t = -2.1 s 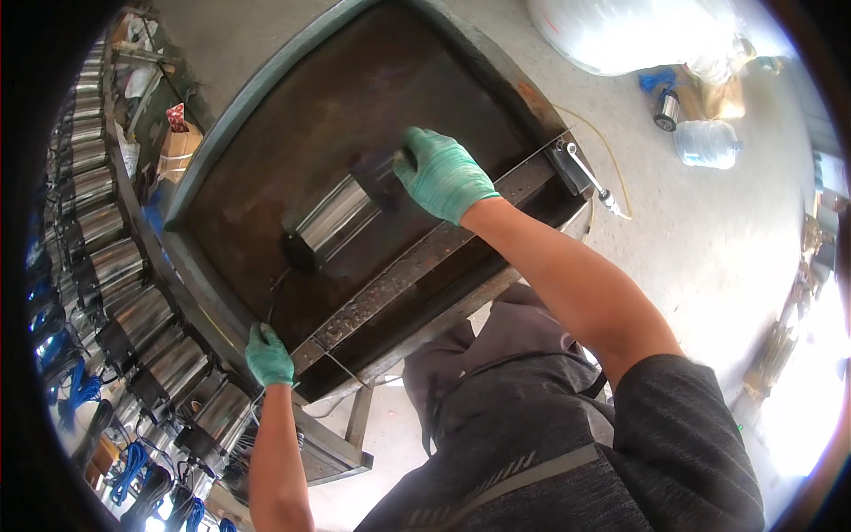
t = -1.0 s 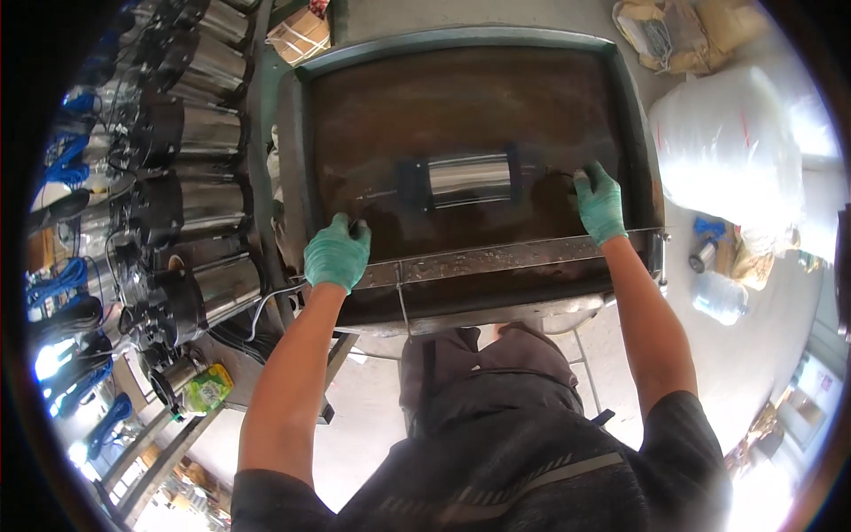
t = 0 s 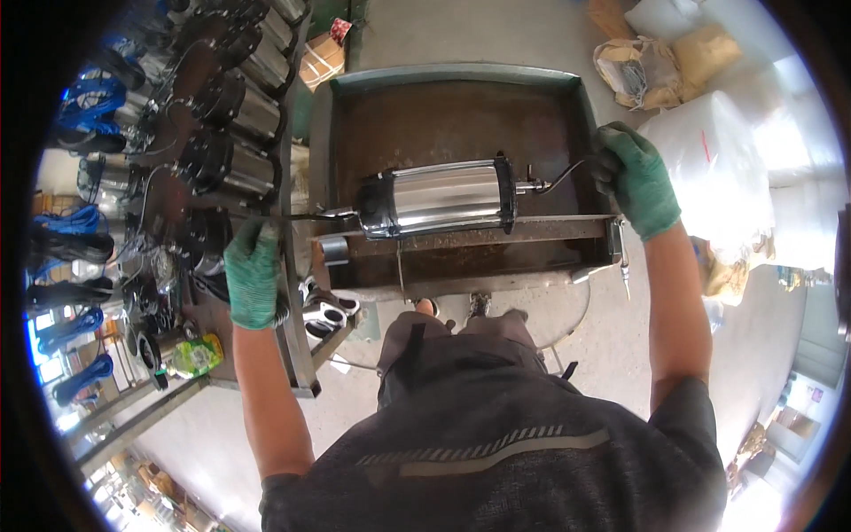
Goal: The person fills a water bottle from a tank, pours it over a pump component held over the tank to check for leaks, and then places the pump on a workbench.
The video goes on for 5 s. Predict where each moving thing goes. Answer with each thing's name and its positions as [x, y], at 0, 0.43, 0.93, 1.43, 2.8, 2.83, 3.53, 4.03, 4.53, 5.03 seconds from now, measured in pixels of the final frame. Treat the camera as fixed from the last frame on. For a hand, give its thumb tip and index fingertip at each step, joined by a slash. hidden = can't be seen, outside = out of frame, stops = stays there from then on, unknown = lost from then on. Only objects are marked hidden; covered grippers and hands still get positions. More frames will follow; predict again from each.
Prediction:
stainless steel pump with black ends: [439, 198] [430, 277] [457, 275] [464, 269] [470, 259] [465, 258] stops
bent metal lifting hook: [286, 217] [305, 294] [321, 307] hidden hidden hidden hidden hidden hidden hidden
bent metal lifting hook: [569, 170] [556, 241] [567, 251] [572, 318] hidden hidden hidden hidden hidden hidden
left hand: [273, 223]/[281, 228] [284, 297]/[289, 295] [305, 317]/[314, 317] [342, 341]/[329, 327] [356, 261]/[357, 253] [356, 260]/[359, 253] [365, 283]/[363, 258] [355, 258]/[365, 260] [355, 255]/[360, 264] [350, 256]/[355, 275]
right hand: [604, 133]/[606, 143] [600, 195]/[591, 198] [586, 230]/[582, 226] [609, 317]/[596, 312] [540, 247]/[537, 236] [539, 246]/[534, 237] [548, 248]/[545, 249] [543, 253]/[539, 244] stops

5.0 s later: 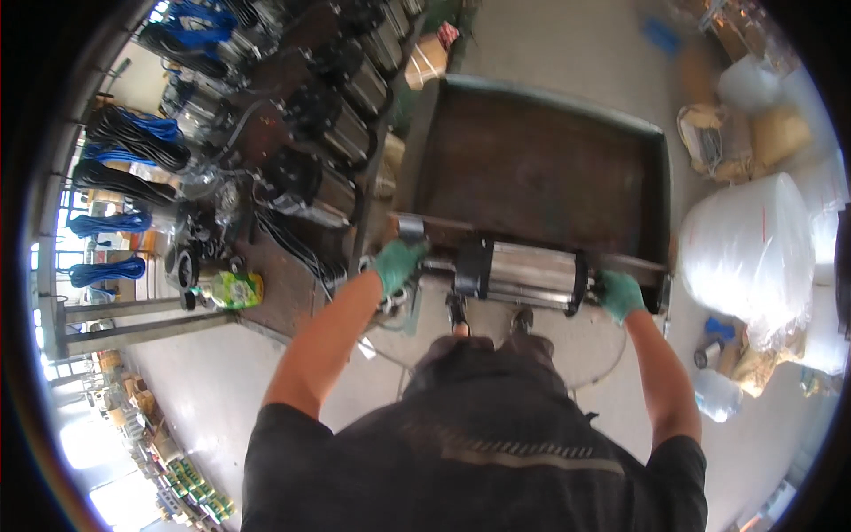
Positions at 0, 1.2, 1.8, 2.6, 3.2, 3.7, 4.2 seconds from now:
left hand: [423, 244]/[421, 263] [396, 231]/[405, 244] [423, 269]/[419, 265] [395, 303]/[391, 297] [356, 339]/[351, 336] [361, 334]/[360, 330] [340, 302]/[341, 300]
right hand: [593, 291]/[597, 281] [594, 288]/[596, 283] [588, 279]/[582, 272] [583, 289]/[585, 292] [585, 290]/[576, 276] [628, 302]/[631, 295] [653, 314]/[660, 309]

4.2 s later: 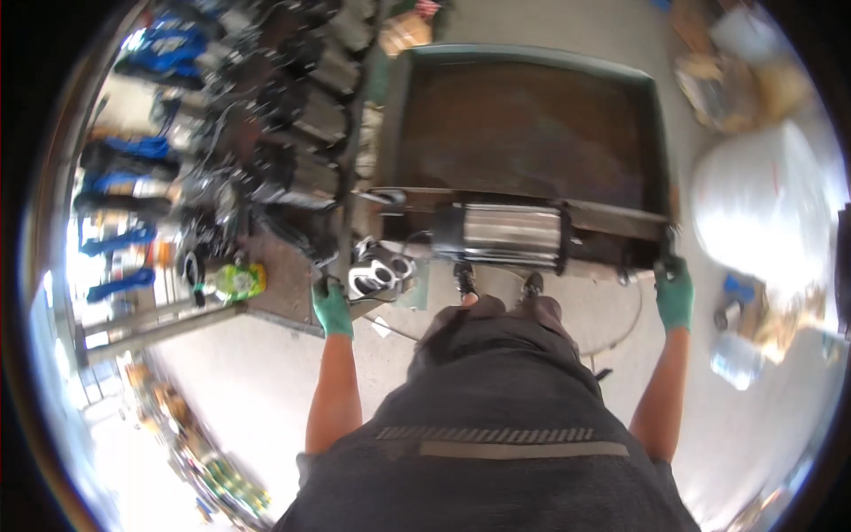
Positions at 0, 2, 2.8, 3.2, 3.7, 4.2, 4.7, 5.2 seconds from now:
stainless steel pump with black ends: [503, 234] [295, 268] [296, 259] stops
coiled black power cable: [299, 237] hidden [131, 247] [94, 264] [103, 269] hidden hidden hidden
left hand: [332, 278]/[334, 276] [58, 334]/[58, 303] [172, 267]/[160, 281] [132, 262]/[126, 280] [144, 262]/[131, 265] [436, 186]/[417, 146] [674, 277]/[682, 261] [731, 292]/[734, 283]
right hand: [657, 265]/[665, 260] [333, 244]/[351, 259] [364, 219]/[375, 235] [458, 183]/[453, 196] [534, 237]/[530, 236] [608, 403]/[594, 403] [656, 420]/[645, 418] [658, 444]/[646, 447]

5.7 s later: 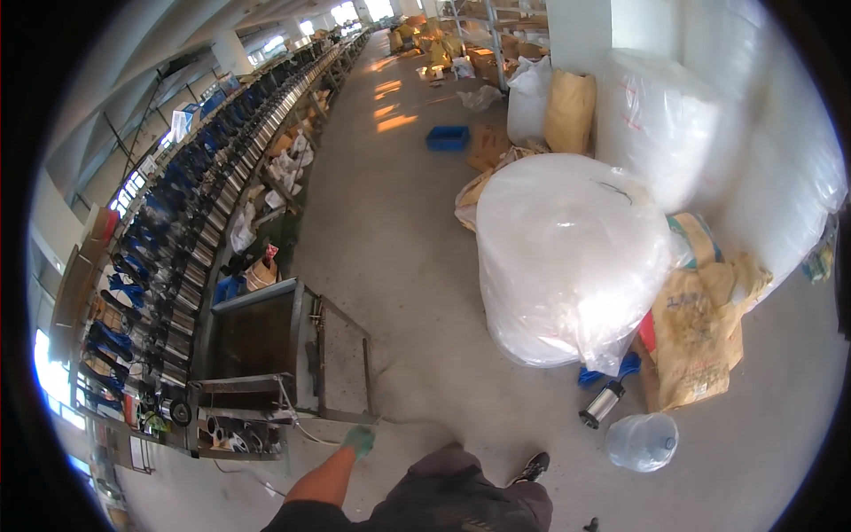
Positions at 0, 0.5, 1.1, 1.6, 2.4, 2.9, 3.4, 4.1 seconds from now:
left hand: [370, 436]/[370, 437] [400, 523]/[401, 523] [416, 497]/[414, 496] [429, 511]/[427, 511] [464, 525]/[462, 519] [449, 507]/[452, 505] [412, 462]/[412, 459] [368, 331]/[370, 331]
right hand: [592, 518]/[583, 524] [614, 421]/[608, 434] [607, 417]/[606, 422] [623, 435]/[621, 439] [633, 417]/[632, 421] [581, 366]/[582, 372] [473, 281]/[472, 283] [406, 174]/[407, 177]

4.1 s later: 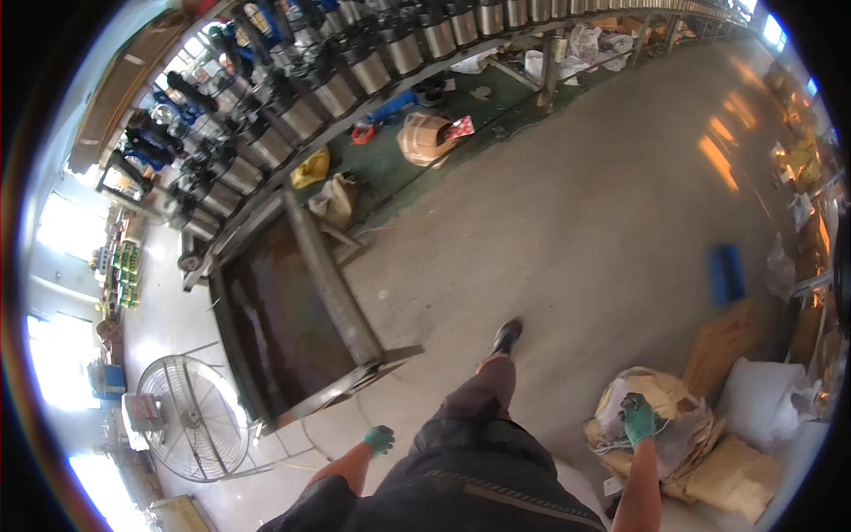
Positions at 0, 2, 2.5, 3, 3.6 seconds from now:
left hand: [389, 432]/[393, 429] [767, 88]/[767, 93] [777, 84]/[777, 87] [779, 73]/[780, 77] [781, 73]/[782, 77]
right hand: [627, 403]/[626, 399] [777, 141]/[777, 142] [776, 89]/[776, 91] [781, 80]/[781, 81] [784, 81]/[785, 82]

